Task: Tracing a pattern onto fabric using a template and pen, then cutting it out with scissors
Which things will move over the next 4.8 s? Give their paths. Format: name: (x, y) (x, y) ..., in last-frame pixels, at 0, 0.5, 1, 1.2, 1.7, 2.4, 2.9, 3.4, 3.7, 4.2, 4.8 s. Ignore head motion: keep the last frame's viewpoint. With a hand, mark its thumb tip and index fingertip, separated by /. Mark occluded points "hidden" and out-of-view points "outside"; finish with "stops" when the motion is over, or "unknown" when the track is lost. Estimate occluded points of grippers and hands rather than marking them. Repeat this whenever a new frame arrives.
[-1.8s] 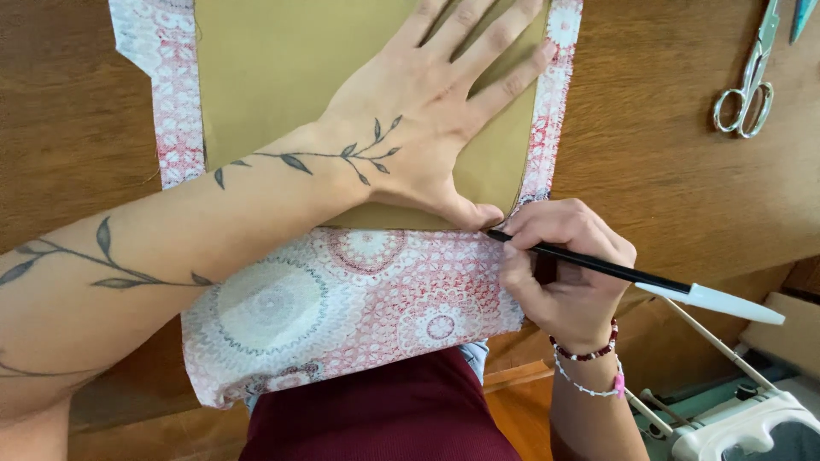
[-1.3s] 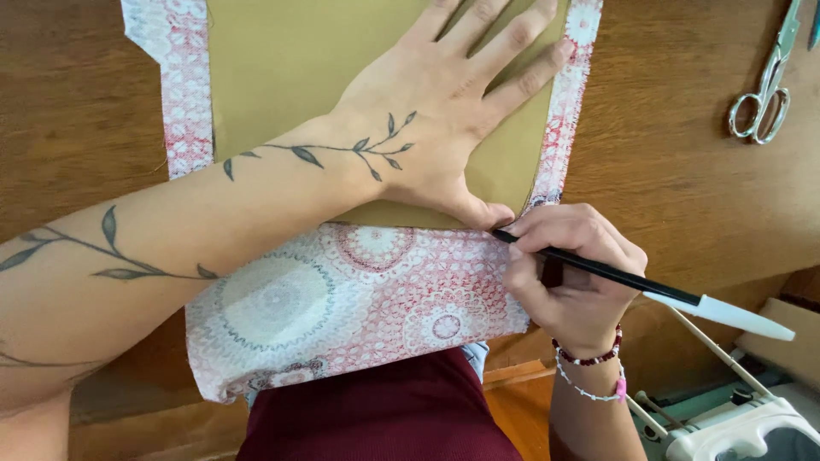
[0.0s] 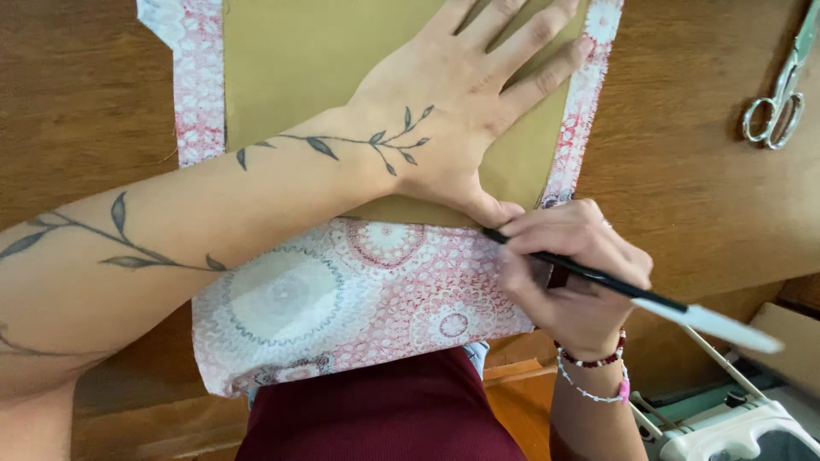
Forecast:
black pen with white cap: (633, 291) (638, 118) (593, 87) (597, 86) (677, 61) outside (359, 79) (354, 94) (350, 92) (351, 95) (344, 116)
tan template with rounded corners: (391, 90) (398, 82) (410, 88) (409, 93) (398, 75) (381, 74) (387, 73) stops
pink and white patterned fabric: (384, 184) (386, 181) (395, 180) (391, 178) (374, 175) (350, 176) stops
left hand: (526, 224)/(584, 43) (536, 221)/(589, 13) (465, 209)/(537, 47) (378, 204)/(447, 28) (346, 223)/(430, 23) (291, 202)/outside (267, 208)/outside (274, 206)/outside (275, 199)/outside (283, 199)/outside (281, 214)/outside
right hand: (500, 245)/(513, 247) (521, 197)/(568, 93) (514, 199)/(557, 101) (514, 200)/(551, 99) (514, 171)/(616, 149) outside (240, 111)/(234, 109) (227, 125)/(225, 132) (226, 139)/(221, 144) (236, 147)/(227, 149) (223, 164)/(224, 167)

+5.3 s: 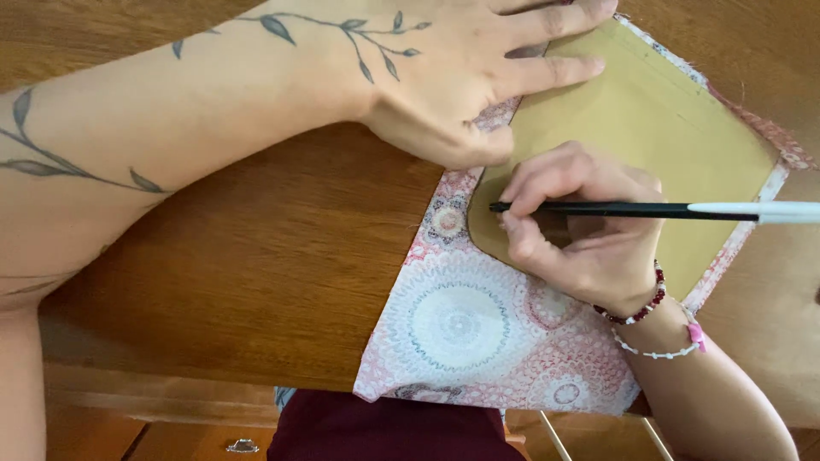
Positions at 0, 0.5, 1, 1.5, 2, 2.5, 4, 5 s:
black pen with white cap: (660, 210) (649, 229) (644, 236) (642, 236) (644, 242) (647, 241) (674, 266) (683, 264)
left hand: (511, 148)/(597, 62) (510, 186)/(597, 63) (480, 209)/(596, 63) (467, 211)/(598, 60) (469, 222)/(593, 57) (458, 225)/(592, 59) (496, 244)/(593, 109) (495, 247)/(589, 117)
right hand: (503, 215)/(518, 213) (490, 222)/(495, 226) (489, 230)/(495, 237) (482, 248)/(494, 245) (494, 267)/(496, 250) (498, 275)/(500, 257) (528, 281)/(530, 267) (537, 265)/(543, 277)

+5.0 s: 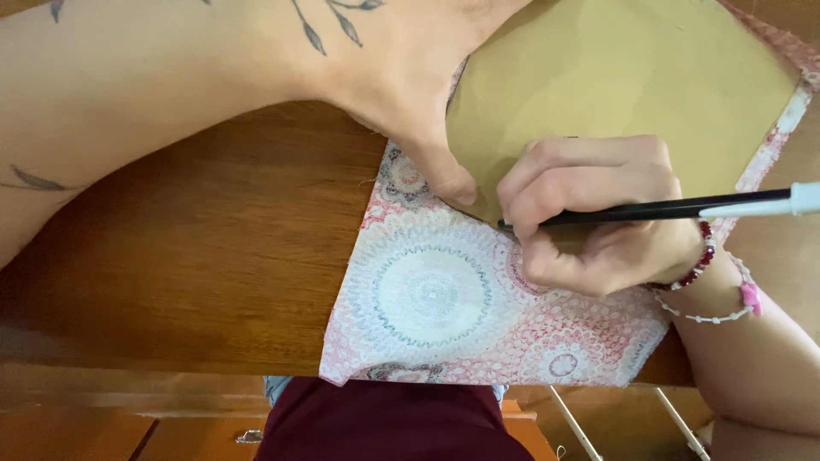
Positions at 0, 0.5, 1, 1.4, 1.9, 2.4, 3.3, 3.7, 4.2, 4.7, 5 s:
black pen with white cap: (685, 207) (697, 215) outside outside outside outside outside (817, 361) (766, 330) (760, 325) (782, 331)
tan template with rounded corners: (612, 124) (612, 124) (612, 124) (657, 119) outside hidden hidden hidden hidden hidden hidden
left hand: (467, 208)/(568, 41) (466, 209)/(580, 26) (463, 210)/outside (547, 102)/outside outside unknown
right hand: (513, 223)/(520, 237) (524, 232)/(535, 246) outside/(726, 162) outside outside outside outside outside (747, 294)/(765, 267) (741, 288)/(756, 261) (772, 287)/(780, 257)

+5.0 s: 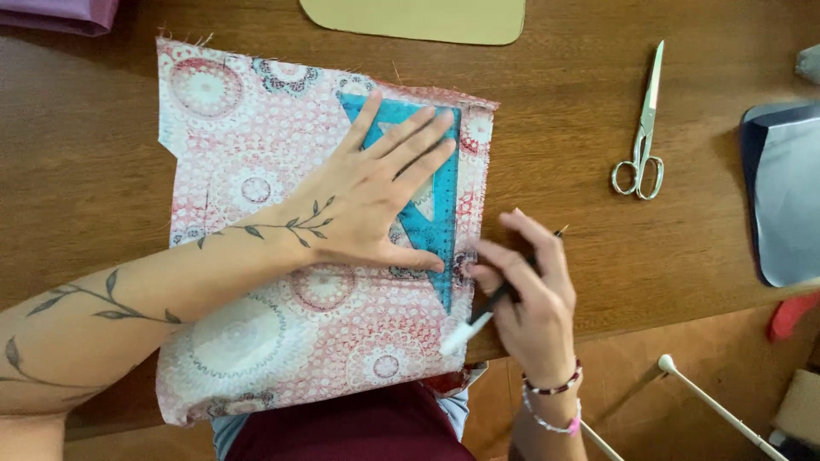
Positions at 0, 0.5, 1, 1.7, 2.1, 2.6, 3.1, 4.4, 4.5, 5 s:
black pen with white cap: (502, 292) (599, 239) (570, 260) (562, 262) (559, 269) (561, 269) (561, 270) (579, 260) (589, 255) (565, 263)
blue triangular set square: (415, 173) (422, 160) (422, 147) (419, 147) (421, 147) (424, 146) (426, 145) (424, 148) (421, 147) (416, 150)
left hand: (443, 271)/(458, 143) (447, 265)/(461, 141) (450, 256)/(463, 138) (448, 258)/(462, 136) (448, 259)/(462, 134) (450, 259)/(461, 133) (453, 254)/(463, 130) (449, 258)/(460, 132) stops
right hand: (485, 261)/(478, 238) (504, 233)/(524, 232) (480, 233)/(482, 234) (474, 230)/(475, 234) (474, 232)/(473, 234) (475, 232)/(475, 234) (474, 234)/(477, 235) (483, 230)/(493, 230) (494, 228)/(518, 226) (471, 232)/(481, 233)

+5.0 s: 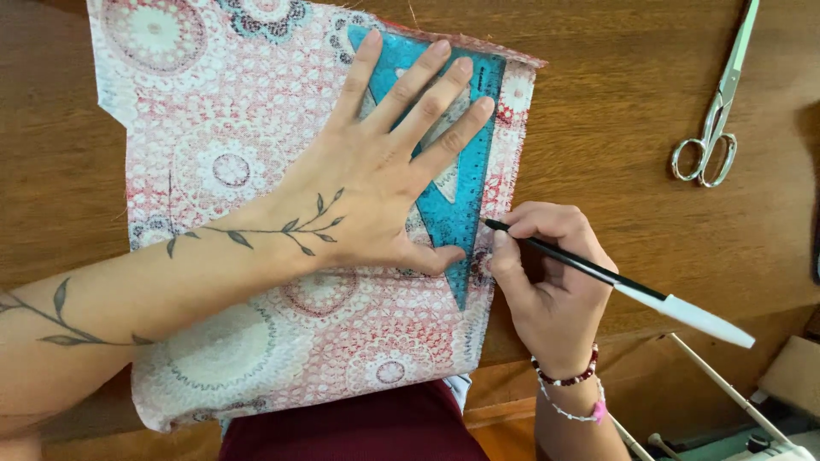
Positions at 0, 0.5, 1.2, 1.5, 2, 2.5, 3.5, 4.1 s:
black pen with white cap: (618, 280) (653, 68) (635, 217) (620, 214) (622, 126) (662, 65) (661, 61) (660, 68)
pink and white patterned fabric: (314, 220) (314, 220) (314, 220) (312, 233) (319, 214) (311, 221) (324, 195) (324, 195)
blue triangular set square: (439, 134) (435, 138) (442, 140) (268, 157) (180, 158) (434, 142) (441, 123) (443, 123)
left hand: (464, 261)/(490, 102) (466, 266)/(490, 104) (461, 260)/(481, 106) (319, 285)/(322, 111) (245, 298)/(240, 113) (459, 275)/(489, 115) (471, 258)/(496, 98) (473, 257)/(498, 99)
right hand: (500, 231)/(512, 232) (521, 78)/(532, 79) (535, 200)/(564, 192) (516, 207)/(540, 199) (557, 110)/(582, 119) (565, 97)/(581, 93) (544, 72)/(563, 64) (549, 71)/(565, 64)

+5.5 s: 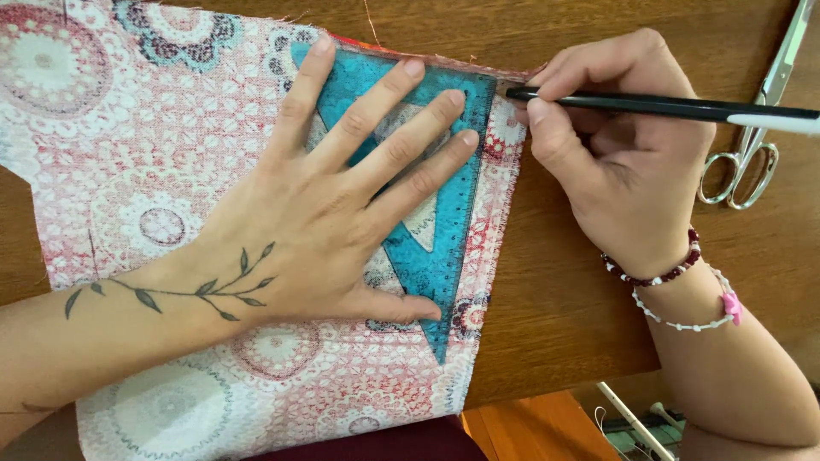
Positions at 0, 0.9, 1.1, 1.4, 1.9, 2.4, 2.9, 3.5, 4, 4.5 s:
black pen with white cap: (679, 109) (680, 105) (679, 110) (676, 110) (670, 144) (662, 141) (665, 124) (686, 94) (476, 64) outside
pink and white patterned fabric: (266, 260) (266, 260) (266, 260) (266, 260) (266, 260) (266, 260) (266, 260) (260, 287) (232, 299) (146, 310)
blue triangular set square: (411, 164) (413, 161) (412, 160) (412, 161) (412, 160) (409, 163) (407, 164) (337, 178) outside outside
left hand: (444, 326)/(478, 134) (445, 325)/(481, 135) (445, 326)/(480, 136) (447, 327)/(481, 136) (446, 323)/(484, 135) (439, 327)/(479, 136) (439, 328)/(480, 136) (383, 344)/(408, 133) (108, 384)/(57, 165) (82, 364)/(20, 134)
right hand: (538, 93)/(556, 89) (538, 90)/(553, 88) (533, 95)/(555, 91) (535, 94)/(554, 91) (530, 102)/(537, 109) (512, 144)/(526, 133) (529, 106)/(541, 103) (565, 127)/(578, 121) (391, 79)/(421, 65) outside

